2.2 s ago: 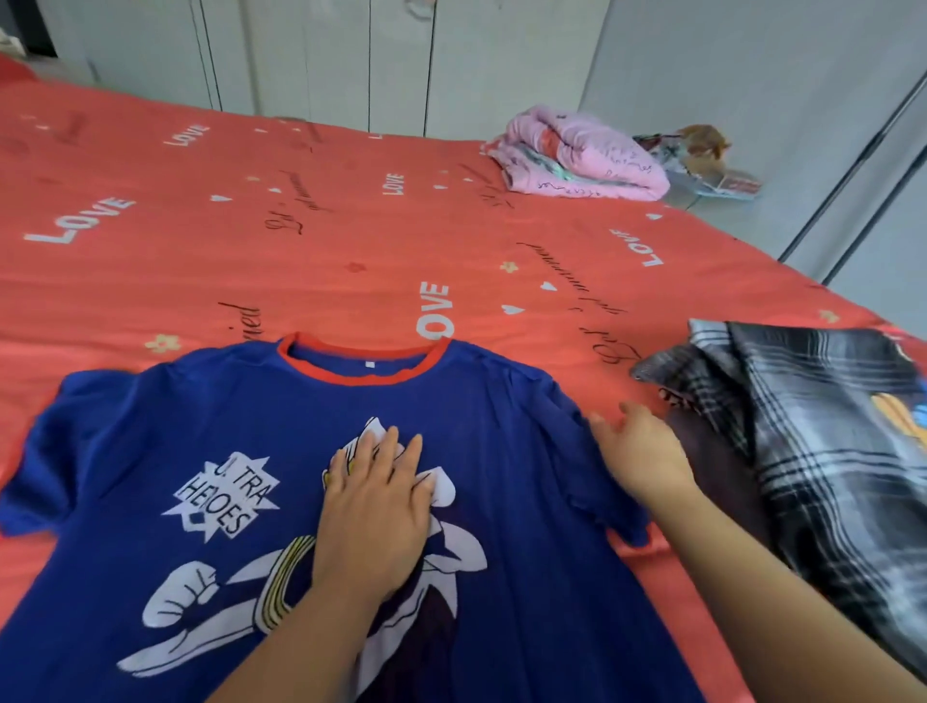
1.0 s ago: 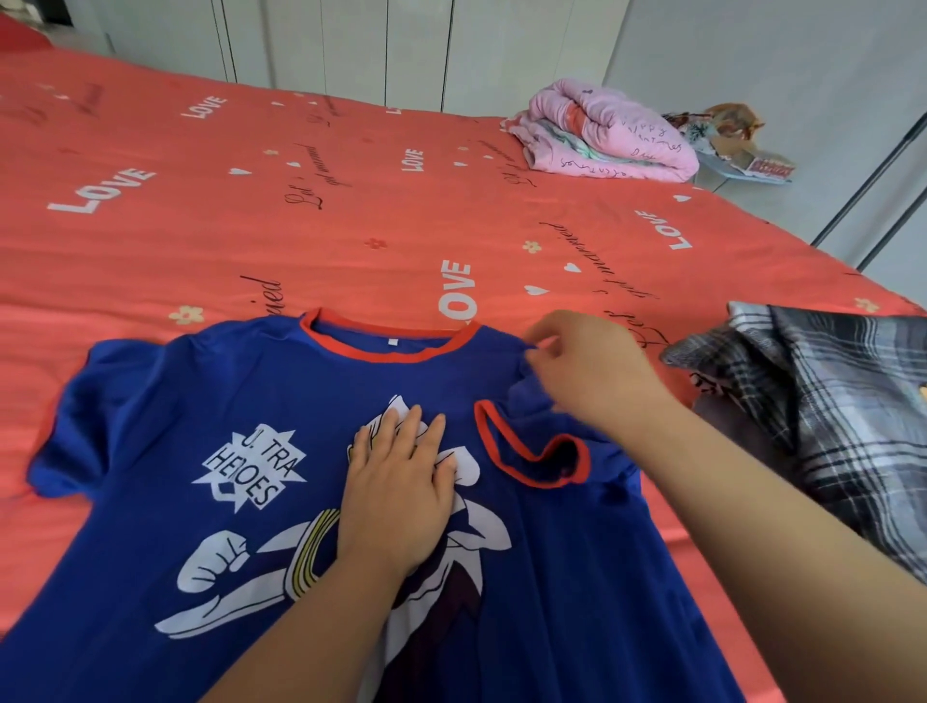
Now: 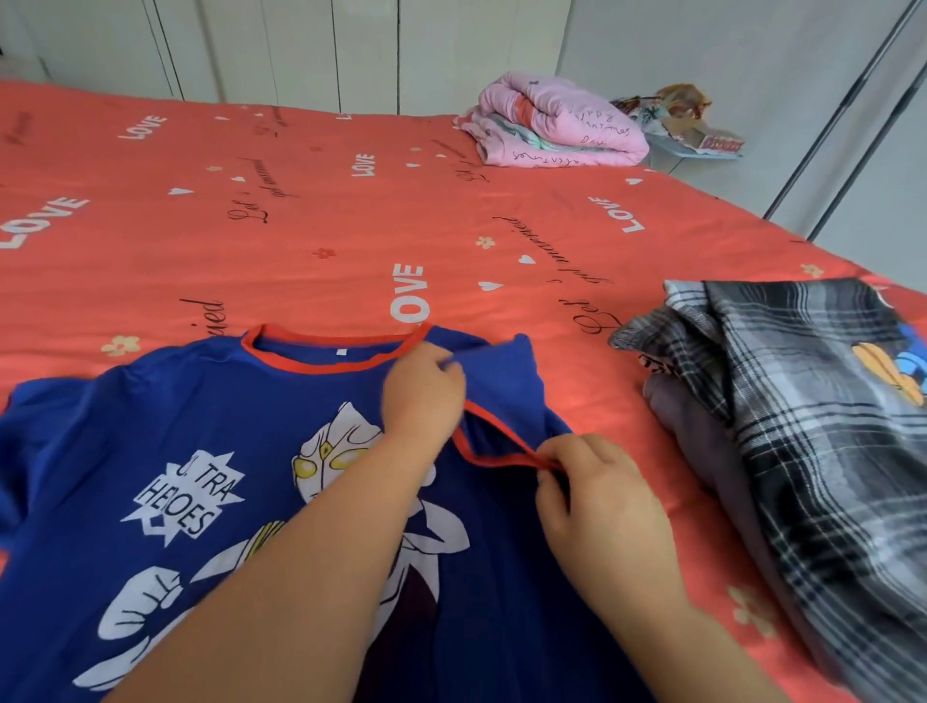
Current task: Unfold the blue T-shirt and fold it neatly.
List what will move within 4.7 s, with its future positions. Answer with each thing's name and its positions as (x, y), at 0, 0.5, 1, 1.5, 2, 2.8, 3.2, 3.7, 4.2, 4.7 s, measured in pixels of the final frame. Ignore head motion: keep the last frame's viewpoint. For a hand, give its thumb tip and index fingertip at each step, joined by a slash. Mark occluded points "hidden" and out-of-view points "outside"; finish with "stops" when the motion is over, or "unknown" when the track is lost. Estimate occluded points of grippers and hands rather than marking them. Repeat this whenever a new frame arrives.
blue T-shirt romper with red trim: (340, 580) (354, 595) (370, 573) (330, 501) (276, 566) (368, 568) outside outside outside outside
left hand: (444, 361)/(453, 375) (403, 416)/(399, 376) (37, 463)/(14, 503) outside (111, 425)/(75, 337) (190, 369)/(190, 361) outside unknown
right hand: (541, 469)/(534, 457) (485, 498)/(495, 447) (156, 487)/(157, 462) outside/(28, 444) (218, 320)/(187, 301) (485, 365)/(479, 357) (666, 578)/(686, 546) unknown

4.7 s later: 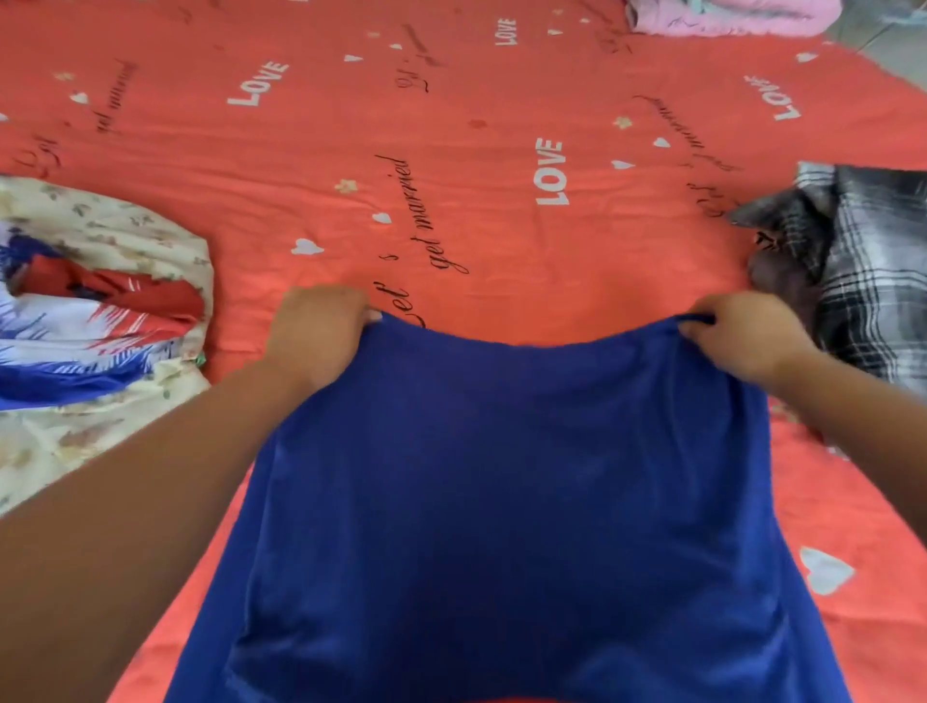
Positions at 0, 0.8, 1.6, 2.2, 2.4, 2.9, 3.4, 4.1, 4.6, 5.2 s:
blue T-shirt romper with red trim: (507, 522) (500, 446) (508, 474) (508, 475) (508, 475) (504, 429) (526, 539) (520, 701) (504, 692) (348, 641)
left hand: (368, 300)/(350, 317) (350, 453)/(342, 395) (308, 507)/(289, 458) (319, 476)/(308, 424) (382, 375)/(374, 333) (399, 301)/(377, 272) (240, 494)/(273, 457) outside/(490, 647) (583, 659)/(576, 575) (212, 643)/(174, 563)
right hand: (685, 320)/(696, 323) (657, 443)/(672, 407) (701, 533)/(711, 482) (740, 490)/(715, 459) (658, 381)/(648, 342) (614, 297)/(607, 264) (859, 512)/(843, 469) (819, 688)/(833, 629) (776, 641)/(767, 599) outside

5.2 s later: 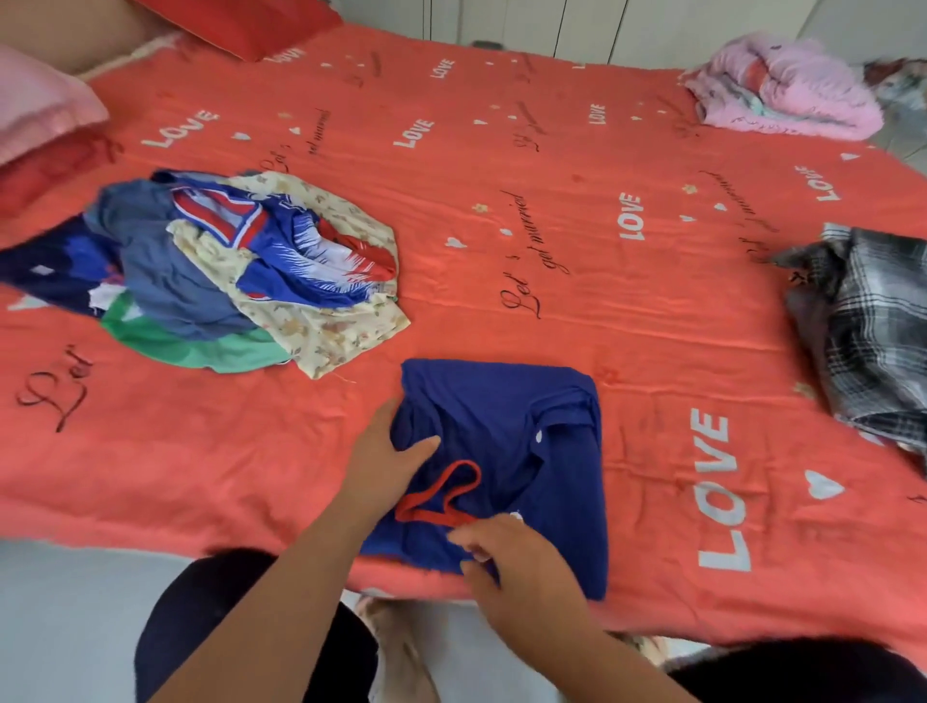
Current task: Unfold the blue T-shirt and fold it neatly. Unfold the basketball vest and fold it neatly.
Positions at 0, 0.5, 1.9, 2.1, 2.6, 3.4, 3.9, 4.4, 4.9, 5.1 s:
blue T-shirt romper with red trim: (492, 471) (490, 471) (491, 479) (489, 478) (488, 481) (599, 393) (667, 286) (664, 323) (678, 300) (678, 300)
left hand: (435, 432)/(409, 392) (409, 488)/(416, 479) (435, 398)/(383, 364) (416, 447)/(397, 384) (453, 468)/(427, 396) (602, 353)/(583, 293) (669, 246)/(643, 210) (650, 309)/(638, 274) (515, 300)/(515, 262) (404, 305)/(401, 267)
right hand: (466, 558)/(444, 525) (532, 495)/(526, 477) (556, 419)/(563, 391) (532, 504)/(513, 452) (516, 498)/(556, 430) (685, 383)/(685, 315) (738, 254)/(742, 210) (677, 305)/(686, 284) (557, 293)/(557, 260) (455, 300)/(455, 266)

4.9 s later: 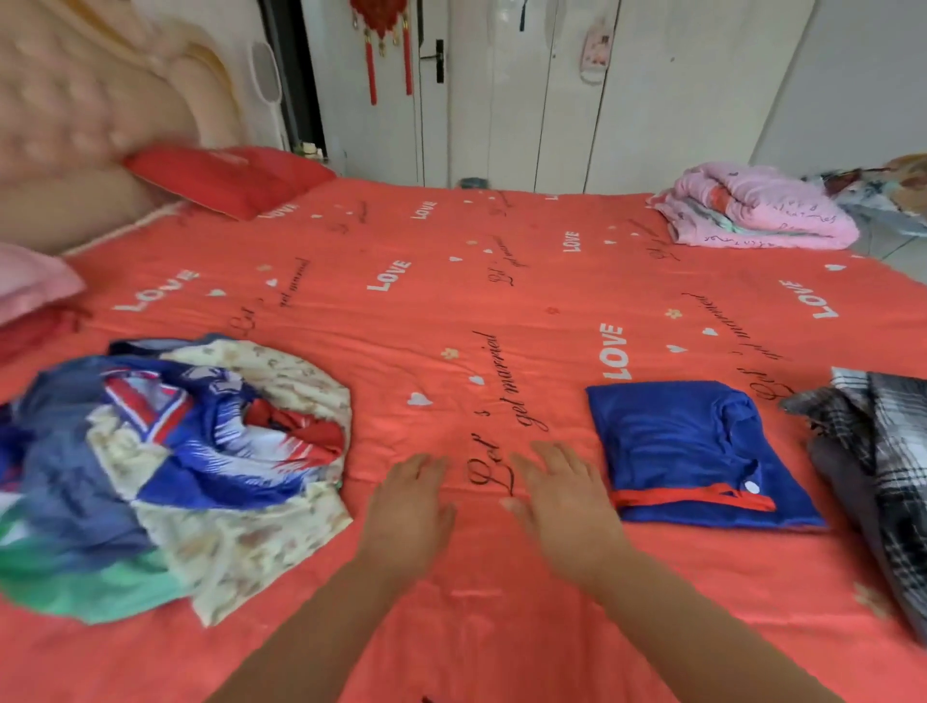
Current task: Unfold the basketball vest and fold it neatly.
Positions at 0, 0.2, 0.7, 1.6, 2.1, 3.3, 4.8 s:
blue, white and red basketball vest: (217, 435) (217, 435) (232, 437) (486, 625) (496, 627) (533, 628) (653, 561)
left hand: (453, 496)/(453, 443) (301, 526)/(305, 469) (164, 534)/(154, 479) outside/(228, 669) outside/(237, 669) (480, 471)/(457, 509) unknown
right hand: (501, 491)/(501, 442) (364, 519)/(370, 466) (194, 472)/(219, 387) outside outside outside/(765, 598) unknown

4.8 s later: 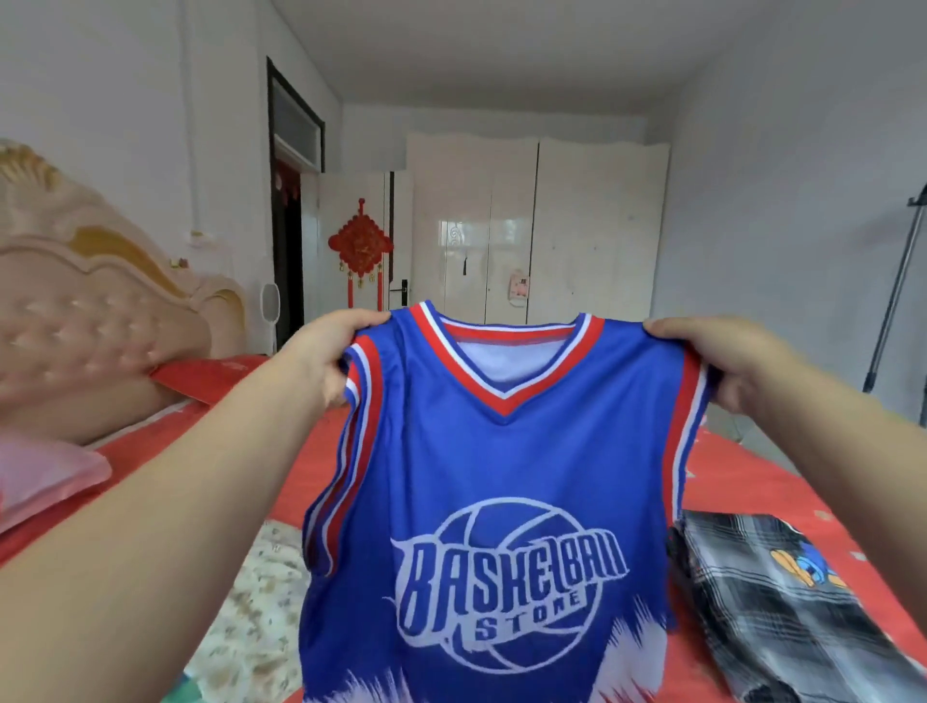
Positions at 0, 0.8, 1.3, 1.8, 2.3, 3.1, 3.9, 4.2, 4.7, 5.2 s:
blue, white and red basketball vest: (500, 529) (504, 507) (481, 600) (485, 697) outside outside outside outside outside outside
left hand: (395, 320)/(404, 331) (392, 308)/(395, 315) (410, 445)/(407, 450) (398, 650)/(395, 654) outside (380, 602)/(360, 598) outside outside outside outside/(331, 685)
right hand: (639, 327)/(648, 332) (618, 338)/(622, 347) (556, 456)/(565, 463) (591, 655)/(587, 646) outside (600, 625)/(609, 635) outside (552, 697)/(553, 667) outside (399, 598)/(402, 604)

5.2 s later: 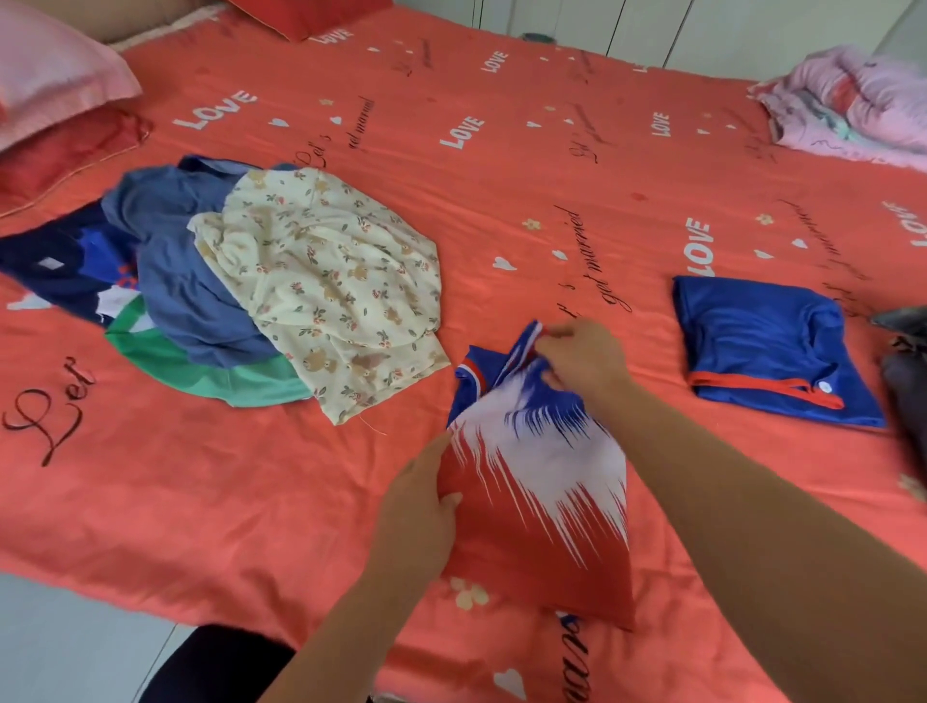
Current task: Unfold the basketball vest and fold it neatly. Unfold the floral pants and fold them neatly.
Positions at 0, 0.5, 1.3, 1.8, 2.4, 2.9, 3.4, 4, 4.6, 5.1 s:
blue, white and red basketball vest: (539, 478) (528, 472) (761, 354) (750, 355) (761, 340) stops
cream floral pants: (330, 283) (330, 283) (330, 283) (330, 283) (330, 283) (332, 275) (425, 349) (475, 380) (647, 516) (602, 536)
left hand: (451, 488)/(449, 419) (483, 452)/(460, 398) (763, 316)/(731, 255) (755, 372)/(740, 327) (455, 364)/(436, 295) (399, 367)/(398, 366) (515, 454)/(515, 408) (391, 348)/(394, 359) (601, 517)/(606, 508) (548, 550)/(526, 482)
right hand: (540, 341)/(539, 346) (583, 467)/(597, 426) (867, 339)/(870, 289) (783, 370)/(787, 346) (547, 362)/(542, 332) (452, 307)/(453, 320) (688, 443)/(660, 424) (605, 449)/(600, 432) (792, 605)/(763, 580) (611, 448)/(570, 396)

